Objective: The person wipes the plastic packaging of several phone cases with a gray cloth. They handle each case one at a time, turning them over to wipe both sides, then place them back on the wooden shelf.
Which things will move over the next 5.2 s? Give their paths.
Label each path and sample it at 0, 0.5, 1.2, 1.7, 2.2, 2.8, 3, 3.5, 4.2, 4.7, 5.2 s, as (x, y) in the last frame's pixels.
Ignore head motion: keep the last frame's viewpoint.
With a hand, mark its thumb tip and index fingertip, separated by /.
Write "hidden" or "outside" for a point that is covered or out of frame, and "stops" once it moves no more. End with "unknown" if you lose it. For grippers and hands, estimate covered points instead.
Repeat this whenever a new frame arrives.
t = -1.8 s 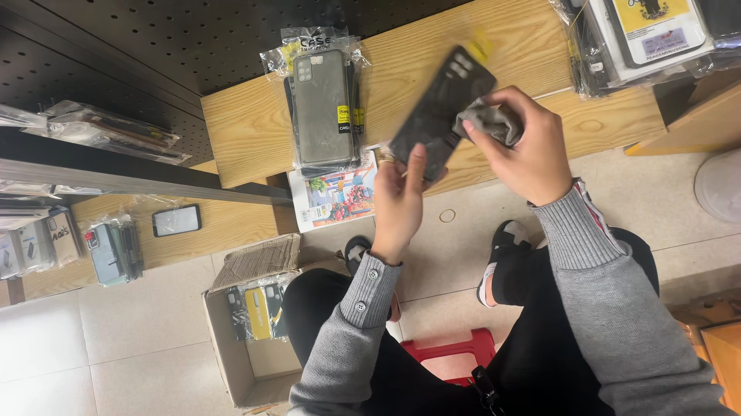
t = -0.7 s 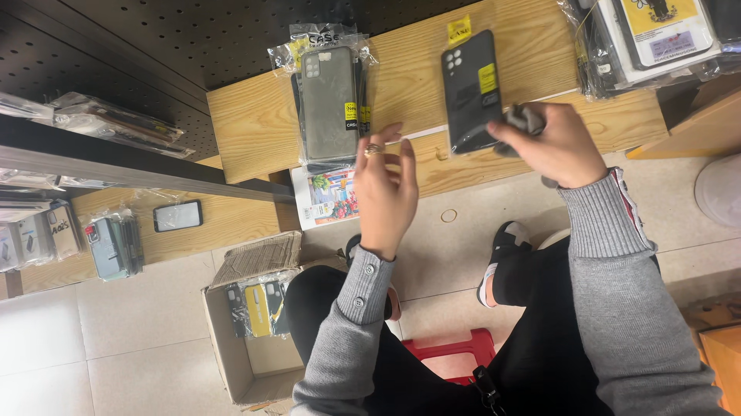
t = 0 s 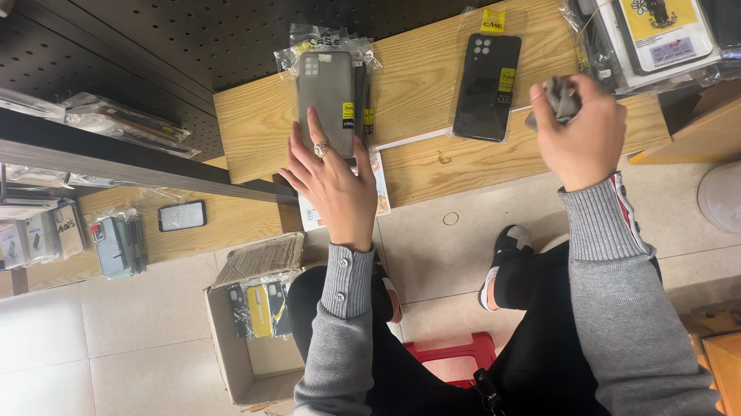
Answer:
translucent gray phone case in plastic bag: (325, 105) (463, 97) (431, 93) (468, 109) (448, 101) (435, 97) (479, 116) (483, 118) (478, 114) (486, 130) (468, 120)
gray cloth: (558, 101) (500, 142) (511, 113) (541, 98) (507, 124) (479, 149) (561, 96) (552, 101) (498, 137) (555, 98) (515, 116)
left hand: (353, 139)/(306, 113) (467, 168)/(414, 110) (422, 146)/(399, 109) (452, 163)/(445, 126) (433, 155)/(427, 126) (426, 147)/(424, 119) (462, 171)/(457, 129) (465, 172)/(462, 130) (459, 176)/(459, 143) (469, 176)/(472, 135) (457, 167)/(450, 130)
right hand: (535, 86)/(550, 96) (465, 120)/(467, 116) (488, 108)/(508, 78) (514, 89)/(545, 68) (475, 118)/(491, 103) (448, 149)/(459, 130) (532, 81)/(563, 108) (527, 85)/(545, 75) (464, 138)/(475, 118) (532, 86)/(548, 78) (484, 114)/(500, 110)

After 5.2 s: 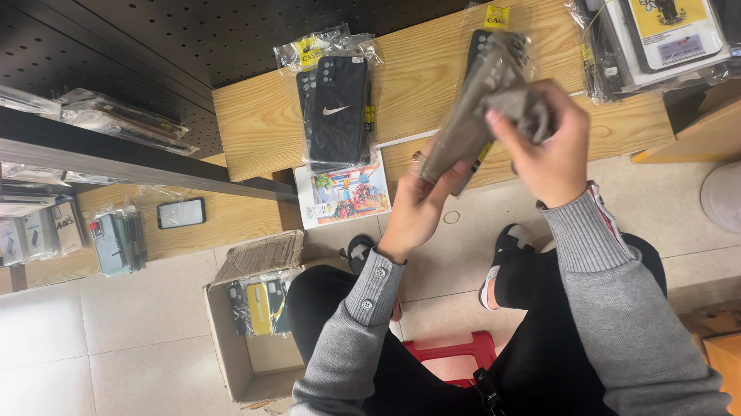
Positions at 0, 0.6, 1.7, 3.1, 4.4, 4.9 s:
translucent gray phone case in plastic bag: (472, 118) (497, 128) (460, 116) (468, 113) (454, 113) (482, 121)
gray cloth: (521, 114) (580, 88) (547, 101) (527, 114) (537, 106) (571, 92)
left hand: (460, 166)/(454, 128) (473, 178)/(480, 145) (435, 158)/(434, 133) (451, 161)/(447, 123) (428, 161)/(423, 147) (457, 168)/(463, 133)
right hand: (489, 112)/(505, 108) (560, 72)/(579, 76) (501, 88)/(521, 82) (497, 103)/(521, 100) (506, 96)/(530, 95) (548, 76)/(570, 76)

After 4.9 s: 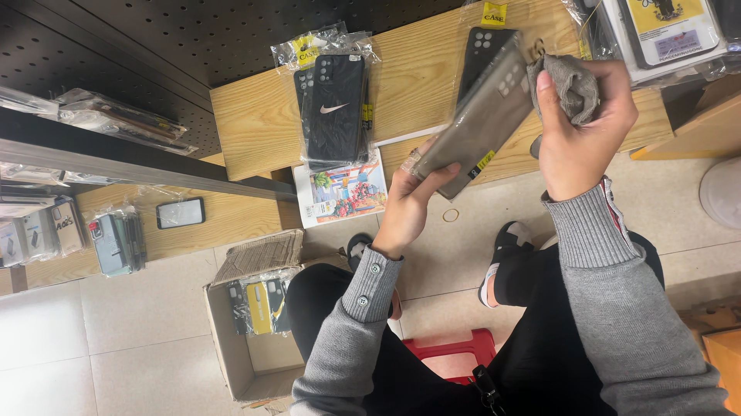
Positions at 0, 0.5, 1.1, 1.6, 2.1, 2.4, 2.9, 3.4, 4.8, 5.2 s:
translucent gray phone case in plastic bag: (479, 119) (448, 103) (463, 105) (480, 111) (487, 131) (474, 108) (470, 111) (458, 109) (440, 103) (442, 95)
gray cloth: (568, 89) (509, 122) (511, 118) (515, 118) (544, 102) (495, 138) (505, 125) (509, 119) (482, 149) (502, 119)
left hand: (455, 166)/(461, 131) (422, 154)/(425, 136) (437, 153)/(432, 122) (427, 146)/(460, 122) (437, 152)/(475, 139) (421, 142)/(459, 122) (412, 144)/(448, 119) (389, 138)/(433, 115) (373, 136)/(415, 123) (378, 132)/(427, 110)
right hand: (545, 73)/(568, 73) (471, 118)/(496, 106) (485, 109)/(502, 101) (491, 110)/(507, 99) (517, 88)/(547, 86) (465, 142)/(476, 119) (479, 122)/(495, 107) (496, 115)/(502, 102) (462, 150)/(465, 135) (484, 122)/(494, 97)

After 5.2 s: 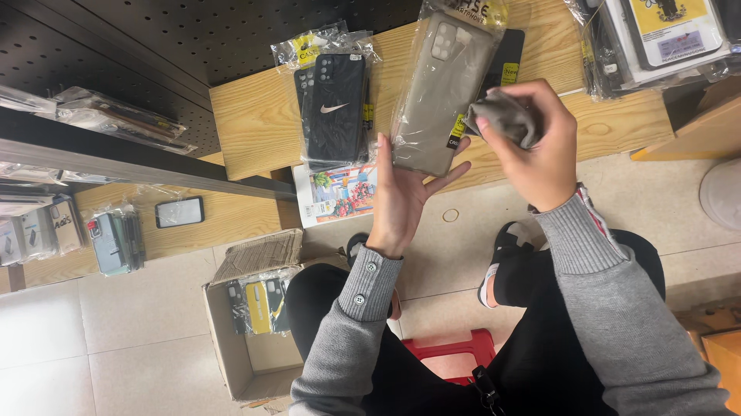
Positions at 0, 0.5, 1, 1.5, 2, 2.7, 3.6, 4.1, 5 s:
translucent gray phone case in plastic bag: (445, 95) (472, 109) (409, 94) (456, 104) (451, 101) (462, 109) (476, 118) (490, 127) (479, 122)
gray cloth: (505, 119) (506, 157) (513, 124) (529, 111) (497, 133) (526, 112) (533, 110) (554, 99) (534, 108)
left hand: (380, 131)/(430, 110) (484, 182)/(448, 116) (397, 133)/(417, 121) (433, 146)/(449, 133) (432, 146)/(449, 143) (440, 149)/(455, 134) (455, 161)/(470, 166) (473, 168)/(477, 183) (460, 166)/(465, 130)
right hand: (486, 122)/(497, 97) (471, 121)/(480, 116) (475, 121)/(485, 98) (492, 102)/(515, 91) (461, 134)/(474, 119) (491, 107)/(509, 94) (498, 105)/(511, 92) (527, 85)/(538, 75) (498, 98)/(514, 89)

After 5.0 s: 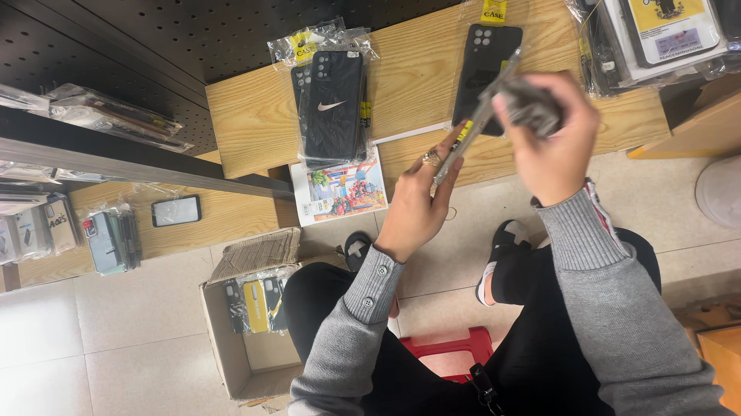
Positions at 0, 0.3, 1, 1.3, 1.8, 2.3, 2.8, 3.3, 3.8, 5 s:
translucent gray phone case in plastic bag: (477, 120) (481, 120) (474, 110) (475, 115) (463, 110) (456, 105) (443, 100) (445, 100) (487, 137) (454, 111)
gray cloth: (531, 106) (538, 107) (476, 156) (503, 129) (481, 149) (478, 151) (474, 154) (503, 125) (562, 94) (525, 108)
left hand: (458, 165)/(463, 128) (462, 169)/(465, 149) (452, 164)/(458, 174) (452, 171)/(455, 150) (452, 171)/(452, 179) (442, 158)/(445, 170) (431, 156)/(442, 149) (425, 162)/(429, 129) (450, 183)/(437, 198) (425, 173)/(433, 171)
right hand: (496, 96)/(512, 87) (501, 97)/(516, 87) (448, 156)/(450, 140) (463, 126)/(471, 110) (452, 149)/(456, 131) (453, 152)/(456, 133) (456, 155)/(451, 137) (480, 121)/(481, 103) (539, 74)/(555, 69) (500, 98)/(512, 85)

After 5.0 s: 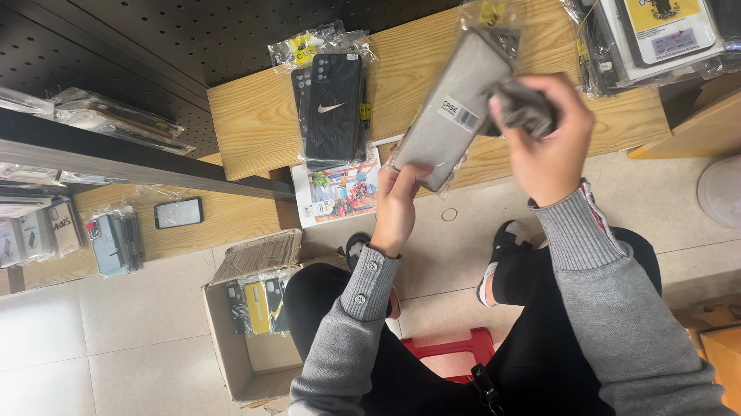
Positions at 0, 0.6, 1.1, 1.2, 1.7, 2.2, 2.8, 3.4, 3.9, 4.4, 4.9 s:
translucent gray phone case in plastic bag: (453, 111) (457, 111) (471, 121) (467, 118) (470, 119) (472, 114) (469, 110) (462, 111) (454, 108) (434, 101) (457, 115)
gray cloth: (523, 107) (534, 101) (540, 100) (522, 111) (503, 126) (488, 144) (474, 153) (482, 143) (479, 143) (464, 161) (552, 93)
left hand: (425, 173)/(433, 171) (430, 169)/(431, 173) (443, 174)/(433, 184) (440, 170)/(424, 186) (447, 173)/(440, 189) (438, 182)/(447, 159) (436, 175)/(437, 137) (440, 169)/(444, 186) (429, 162)/(443, 163) (415, 161)/(426, 153) (422, 171)/(420, 173)
right hand: (498, 98)/(510, 85) (504, 91)/(521, 82) (512, 90)/(529, 80) (490, 105)/(505, 89) (470, 120)/(481, 106) (453, 145)/(461, 124) (445, 158)/(448, 136) (448, 143)/(458, 122) (451, 143)/(456, 125) (444, 166)/(438, 148) (525, 80)/(544, 72)

